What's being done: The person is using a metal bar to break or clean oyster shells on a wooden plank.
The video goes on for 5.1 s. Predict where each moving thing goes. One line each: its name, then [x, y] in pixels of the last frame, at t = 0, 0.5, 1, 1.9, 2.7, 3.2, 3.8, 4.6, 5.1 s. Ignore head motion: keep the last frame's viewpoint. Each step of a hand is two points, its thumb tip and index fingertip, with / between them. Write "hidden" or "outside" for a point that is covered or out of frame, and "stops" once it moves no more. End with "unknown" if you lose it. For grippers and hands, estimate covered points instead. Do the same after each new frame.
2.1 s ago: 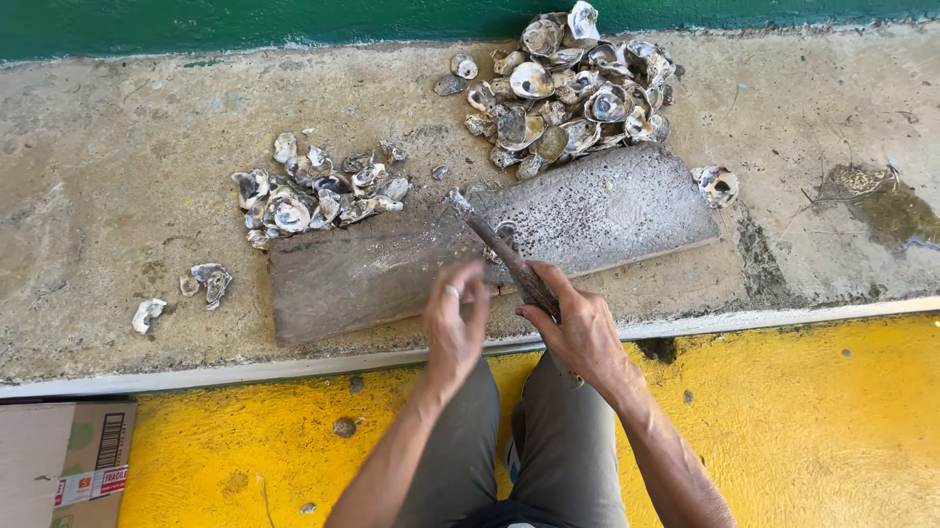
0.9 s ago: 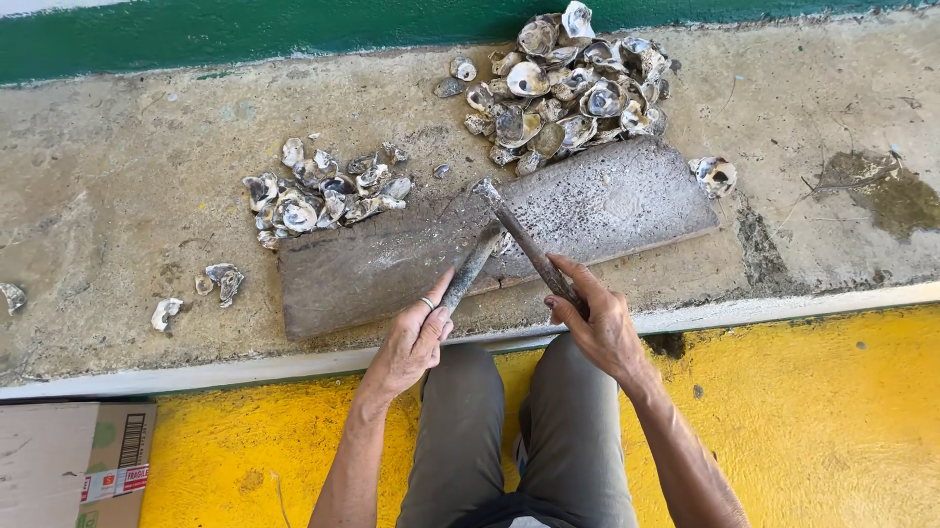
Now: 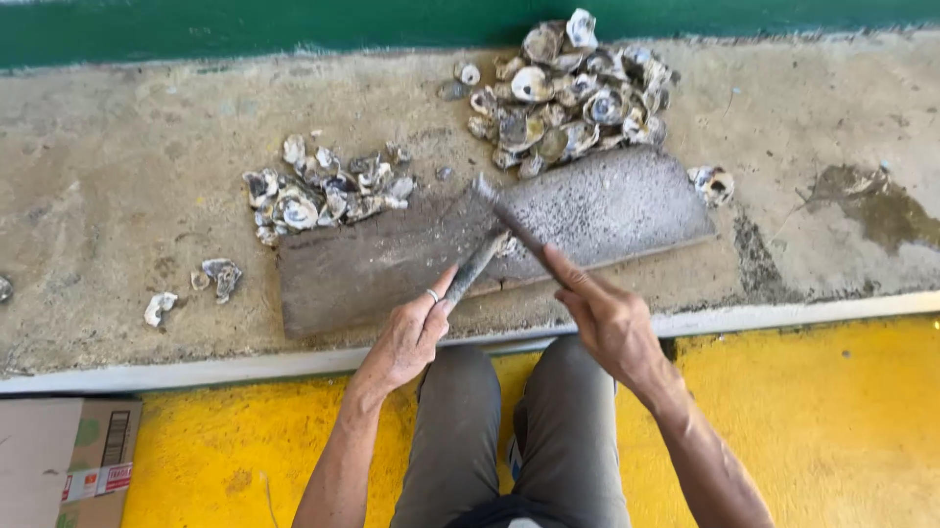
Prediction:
rusty metal bar: [529, 241] [524, 223] [556, 214] [546, 220] [529, 246] [553, 246] [560, 257] [563, 264] [563, 266]
grey punch tool with spike: [472, 271] [474, 267] [476, 266] [476, 266] [525, 319] [542, 318] [547, 327] [541, 332] [539, 331]
brownish oyster shell: [504, 243] [504, 243] [504, 243] [504, 243] [504, 243] [492, 237] [466, 217] [308, 165] [310, 166]
left hand: [444, 304]/[449, 269] [448, 307]/[450, 267] [450, 306]/[452, 264] [450, 308]/[450, 265] [477, 241]/[471, 218] [476, 246]/[478, 231] [452, 221]/[450, 222] [323, 182]/[315, 168] [326, 179]/[328, 171]
right hand: [557, 297]/[552, 248] [564, 293]/[560, 242] [586, 284]/[587, 243] [573, 288]/[578, 243] [511, 307]/[544, 257] [530, 309]/[562, 259] [544, 313]/[565, 273] [539, 317]/[544, 297] [536, 318]/[540, 303]

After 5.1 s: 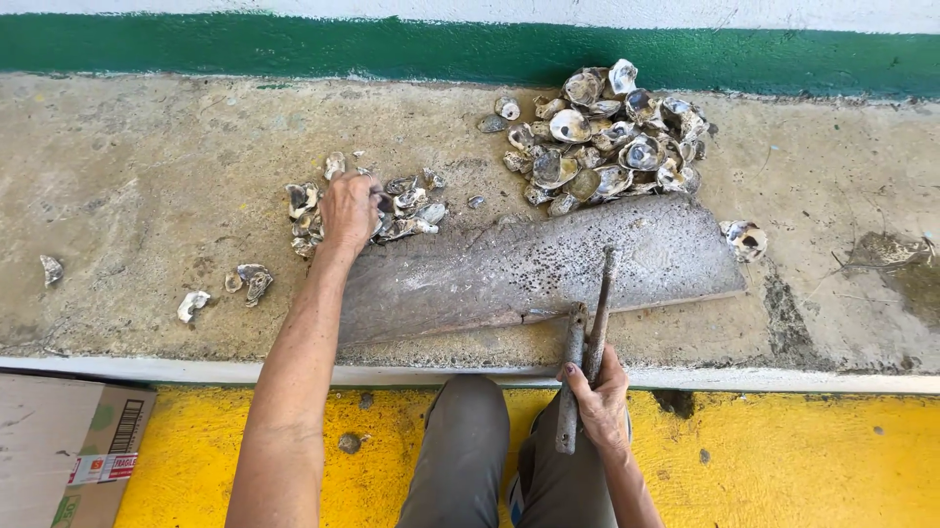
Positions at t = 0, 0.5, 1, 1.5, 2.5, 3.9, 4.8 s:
rusty metal bar: [601, 315] [605, 313] [596, 311] [556, 301] [541, 284] [568, 285] [571, 276]
grey punch tool with spike: [570, 378] [574, 377] [580, 374] [570, 361] [506, 318] [509, 305] [509, 298]
round blue-white oyster shell: [367, 186] [486, 234] [527, 284] [527, 286] [519, 271] stops
left hand: [375, 201]/[379, 194] [474, 228]/[474, 223] [518, 281]/[516, 277] [517, 282]/[514, 281] [500, 355]/[484, 308] [489, 337]/[488, 293] [486, 338]/[483, 292]
right hand: [568, 365]/[574, 349] [570, 365]/[581, 344] [575, 365]/[595, 334] [554, 352]/[581, 314] [562, 335]/[570, 298] [594, 345]/[590, 303] [596, 328]/[585, 285]

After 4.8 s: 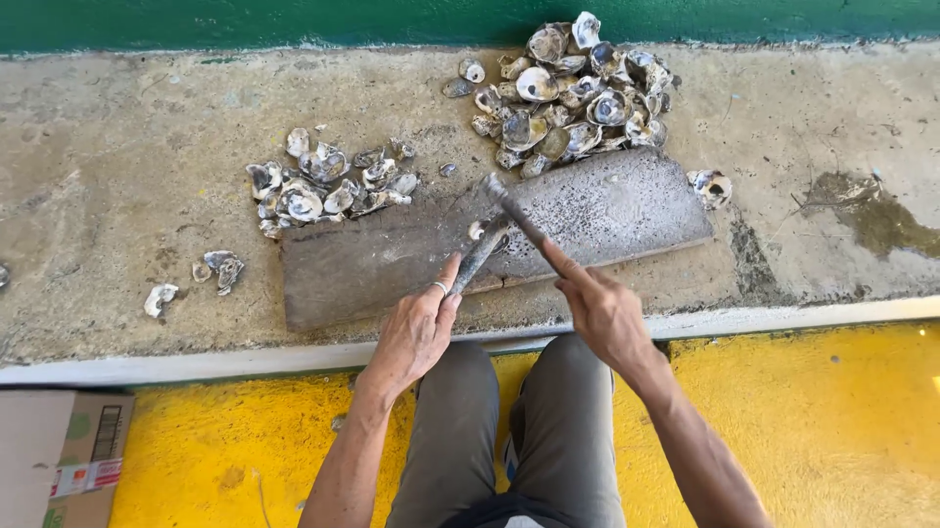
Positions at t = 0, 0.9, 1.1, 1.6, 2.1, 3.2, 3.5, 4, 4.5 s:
rusty metal bar: [535, 235] [540, 231] [545, 210] [527, 223] [523, 229] [558, 256] [583, 262] [581, 268] [588, 273]
grey punch tool with spike: [474, 260] [472, 263] [470, 260] [468, 259] [508, 290] [542, 325] [562, 333] stops
round blue-white oyster shell: [486, 232] [486, 232] [486, 232] [486, 232] [486, 232] [493, 234] [501, 223] [576, 122] hidden
left hand: [455, 301]/[449, 256] [451, 299]/[446, 256] [449, 299]/[443, 255] [448, 300]/[443, 259] [511, 345]/[479, 289] [487, 236]/[486, 221] [492, 230]/[494, 210] [557, 120]/[546, 102] [407, 176]/[409, 157]
right hand: [562, 284]/[549, 242] [575, 290]/[569, 247] [577, 277]/[573, 244] [561, 281]/[550, 243] [508, 297]/[540, 250] [540, 316]/[562, 274] [564, 314]/[575, 285] [553, 318]/[565, 295] [556, 322]/[567, 309]

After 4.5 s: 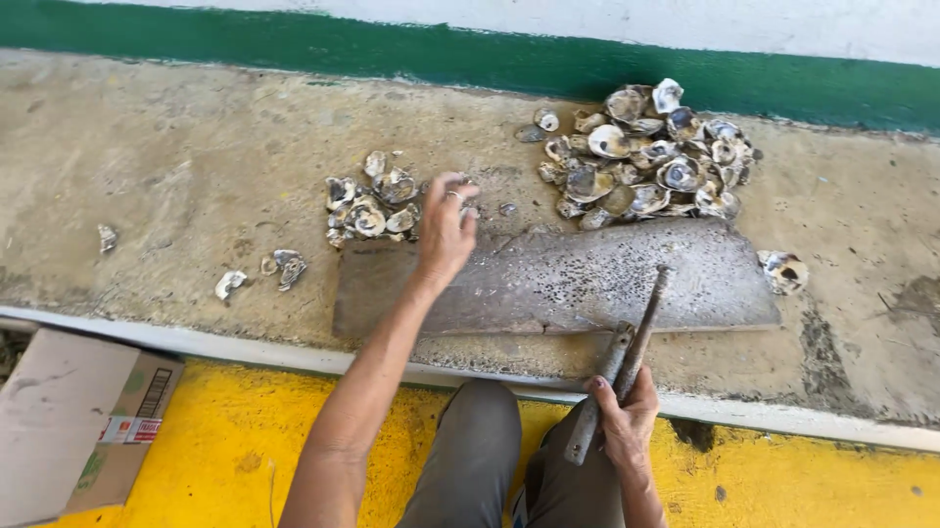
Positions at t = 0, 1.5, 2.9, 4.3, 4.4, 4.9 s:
large grey oyster shell: hidden hidden [468, 171] [496, 167] stops
left hand: [471, 210]/[476, 193] [441, 190]/[434, 177] [448, 168]/[420, 153] [614, 286]/[591, 245] stops

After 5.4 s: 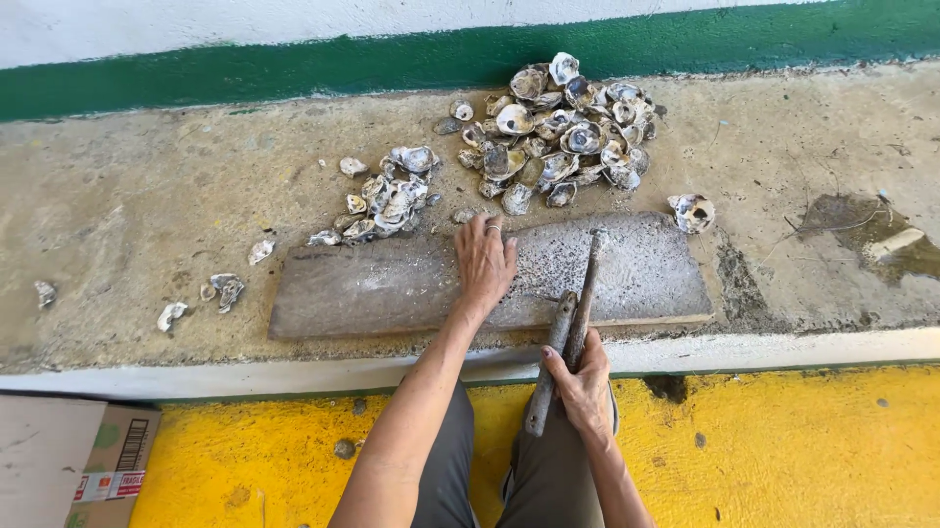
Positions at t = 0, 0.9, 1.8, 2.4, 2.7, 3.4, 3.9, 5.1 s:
rusty metal bar: [585, 299] [585, 312] [606, 316] [621, 299] [615, 302] [603, 303] stops
grey punch tool with spike: [549, 364] [555, 378] [575, 381] [582, 359] [581, 361] [575, 366] [570, 361] [571, 354]
small oval oyster shell: [464, 216] hidden hidden [514, 221] [514, 225] [506, 219] [470, 197] [448, 231]
left hand: [518, 241]/[501, 221] [510, 236]/[490, 224] [516, 225]/[506, 212] [523, 231]/[523, 221] [520, 239]/[514, 230] [513, 225]/[498, 215] [469, 183]/[471, 181] [621, 174]/[622, 155]
right hand: [545, 348]/[562, 341] [552, 359]/[566, 349] [569, 369]/[596, 361] [581, 346]/[598, 336] [577, 348]/[598, 339] [570, 353]/[597, 340] [566, 348]/[591, 340] [567, 343]/[587, 333]

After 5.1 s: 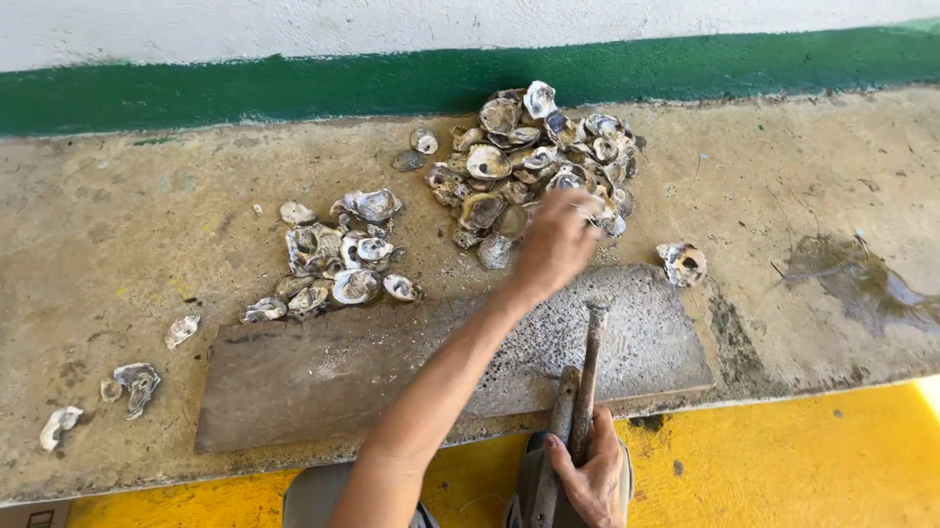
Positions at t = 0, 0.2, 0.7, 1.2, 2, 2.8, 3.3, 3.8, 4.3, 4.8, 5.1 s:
rusty metal bar: [589, 378] [594, 381] [610, 388] [613, 383] [583, 389] [579, 391] [582, 388] [586, 385] [580, 386] [576, 388] [570, 387]
grey punch tool with spike: [557, 447] [561, 443] [580, 426] [576, 426] [547, 467] [542, 464] [543, 459] [548, 459] [547, 461] [544, 463] [551, 470]
white oyster shell with dark spot: [683, 264] [683, 264] [683, 264] [687, 265] [434, 326] [446, 350] hidden hidden hidden hidden hidden
large grey oyster shell: [373, 205] [373, 205] [373, 205] [373, 205] [373, 205] [373, 205] [373, 205] [373, 205] [389, 234] [427, 343] [445, 391]
left hand: [601, 233]/[602, 211] [654, 254]/[665, 221] [665, 262]/[686, 220] [676, 254]/[680, 250] [421, 307]/[424, 294] [434, 335]/[435, 324] [386, 158]/[391, 133] [354, 223]/[354, 209] [368, 249]/[360, 231] [402, 359]/[401, 347] [422, 389]/[421, 382]
right hand: [552, 435]/[573, 418] [559, 441]/[579, 414] [570, 443]/[589, 418] [570, 448]/[588, 421] [544, 453]/[567, 437] [534, 452]/[564, 434] [541, 447]/[568, 428] [544, 445]/[570, 423] [541, 448]/[568, 428] [537, 449]/[564, 426] [543, 458]/[558, 431]

